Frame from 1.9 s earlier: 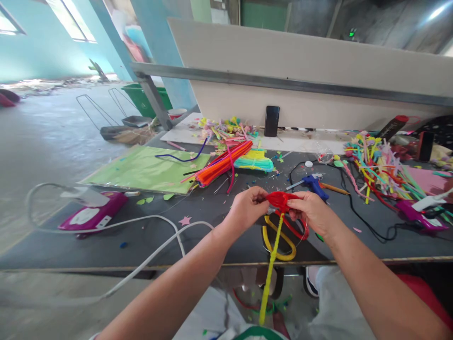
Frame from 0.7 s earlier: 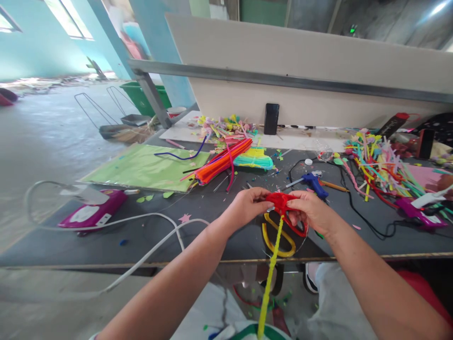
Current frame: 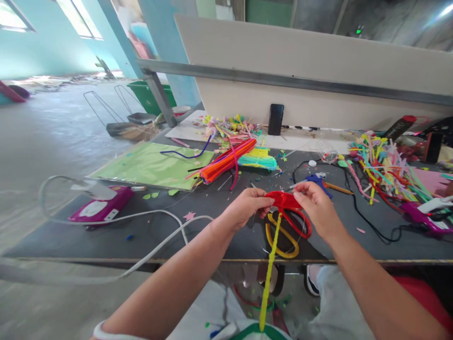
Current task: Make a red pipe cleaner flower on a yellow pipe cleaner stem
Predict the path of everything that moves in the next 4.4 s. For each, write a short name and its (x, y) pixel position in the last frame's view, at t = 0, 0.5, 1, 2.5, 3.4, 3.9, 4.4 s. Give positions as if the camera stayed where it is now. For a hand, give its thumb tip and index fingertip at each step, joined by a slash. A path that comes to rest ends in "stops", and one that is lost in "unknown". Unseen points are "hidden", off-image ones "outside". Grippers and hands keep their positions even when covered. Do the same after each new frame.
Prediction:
right hand: (295, 195)/(293, 191) (279, 205)/(279, 204) (286, 199)/(285, 202) (290, 202)/(286, 198) (282, 211)/(282, 205) stops

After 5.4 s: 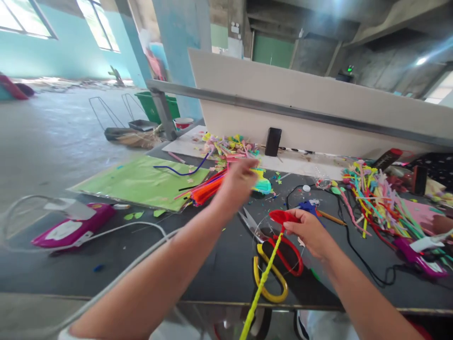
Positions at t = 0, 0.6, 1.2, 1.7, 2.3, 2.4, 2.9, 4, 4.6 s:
left hand: (253, 176)/(253, 166) (281, 225)/(273, 224) (279, 215)/(271, 219) (284, 226)/(275, 226) (279, 228)/(273, 230) (279, 228)/(273, 228) (282, 230)/(279, 229) (280, 224)/(274, 224) (282, 228)/(277, 228)
right hand: (283, 225)/(282, 216) (279, 220)/(281, 210) (293, 215)/(289, 215) (283, 224)/(282, 222) (286, 225)/(285, 225) (286, 225)/(285, 225) (282, 227)/(282, 226) (290, 231)/(286, 209) (282, 228)/(281, 223)

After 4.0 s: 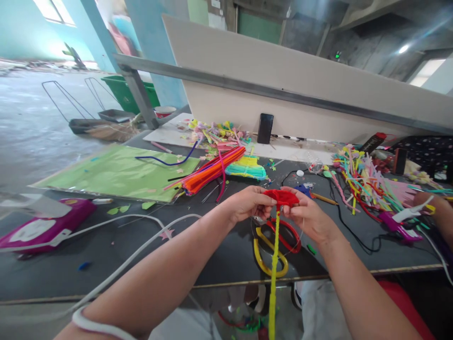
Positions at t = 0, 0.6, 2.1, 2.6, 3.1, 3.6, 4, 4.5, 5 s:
left hand: (279, 204)/(273, 206) (281, 208)/(275, 210) (274, 205)/(282, 210) (276, 204)/(282, 209) (279, 208)/(280, 209) (278, 201)/(281, 202) (280, 202)/(287, 203) (283, 200)/(279, 190) (279, 212)/(280, 208)
right hand: (290, 210)/(284, 190) (281, 209)/(279, 205) (281, 209)/(280, 211) (285, 207)/(279, 208) (287, 206)/(280, 206) (292, 207)/(283, 202) (286, 202)/(283, 197) (284, 204)/(282, 199) (280, 207)/(279, 205)

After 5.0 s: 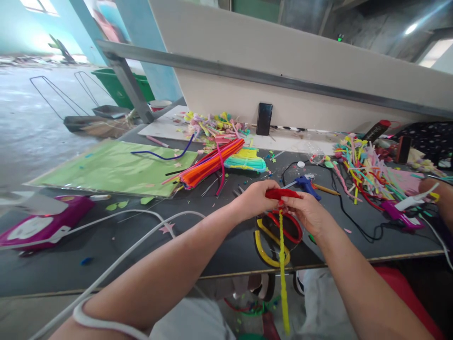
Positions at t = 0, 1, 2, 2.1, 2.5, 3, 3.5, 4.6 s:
red pipe cleaner flower on yellow stem: (281, 195) (287, 195) (291, 197) (290, 197) (287, 196) (288, 192) (291, 193) (285, 196)
left hand: (280, 204)/(281, 200) (274, 207)/(282, 183) (285, 197)/(284, 199) (284, 197)/(283, 200) (278, 189)/(277, 193) (277, 199)/(285, 186) (276, 197)/(278, 202) (289, 202)/(282, 200)

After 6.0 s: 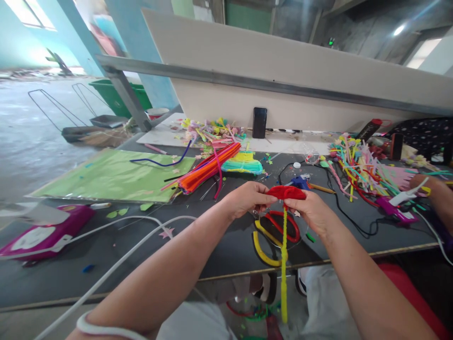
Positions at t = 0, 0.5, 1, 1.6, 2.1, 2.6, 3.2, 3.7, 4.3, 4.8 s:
red pipe cleaner flower on yellow stem: (285, 194) (285, 193) (286, 193) (281, 194) (273, 190) (274, 193) (272, 196) (264, 184) (243, 175) (238, 173)
scissors with red and yellow handles: (267, 227) (267, 227) (267, 227) (267, 227) (267, 227) (267, 227) (267, 227) (262, 227) (269, 224) (332, 206)
left hand: (280, 199)/(271, 203) (274, 193)/(269, 200) (274, 192)/(267, 197) (274, 187)/(266, 194) (274, 192)/(264, 196) (276, 194)/(268, 197) (269, 181)/(269, 197) (263, 180)/(260, 183) (245, 173)/(242, 174) (237, 173)/(238, 174)
right hand: (285, 200)/(278, 191) (284, 200)/(280, 193) (285, 199)/(282, 192) (280, 201)/(277, 194) (289, 194)/(287, 192) (288, 199)/(287, 197) (289, 190)/(283, 194) (276, 225)/(275, 214) (287, 239)/(276, 213) (317, 220)/(309, 206)

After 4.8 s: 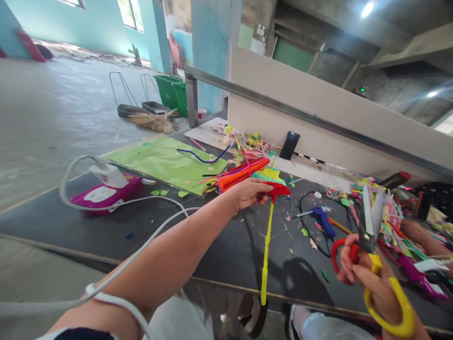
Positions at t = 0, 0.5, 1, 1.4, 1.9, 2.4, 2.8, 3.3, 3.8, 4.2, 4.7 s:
red pipe cleaner flower on yellow stem: (276, 190) (281, 202) (283, 214) (283, 216) (284, 218) (281, 219) (292, 213) (289, 212) (288, 213) (302, 213) (310, 222)
scissors with red and yellow handles: (371, 251) (327, 242) (323, 245) (319, 245) (318, 247) (313, 248) (320, 250) (316, 250) (318, 235) (309, 241) (309, 241)
left hand: (276, 190)/(276, 190) (283, 197)/(282, 202) (288, 205)/(285, 215) (288, 208)/(286, 216) (287, 209)/(286, 216) (283, 209)/(282, 215) (283, 207)/(282, 211) (277, 206)/(277, 207) (277, 204)/(276, 206) (289, 206)/(289, 210) (301, 222)/(301, 218)
right hand: (345, 260)/(337, 243) (334, 255)/(326, 235) (327, 256)/(319, 237) (314, 252)/(315, 238) (311, 250)/(315, 245) (304, 252)/(311, 248) (311, 249)/(318, 246) (311, 248)/(314, 245) (309, 238)/(315, 229) (323, 225)/(317, 215) (310, 230)/(305, 223)

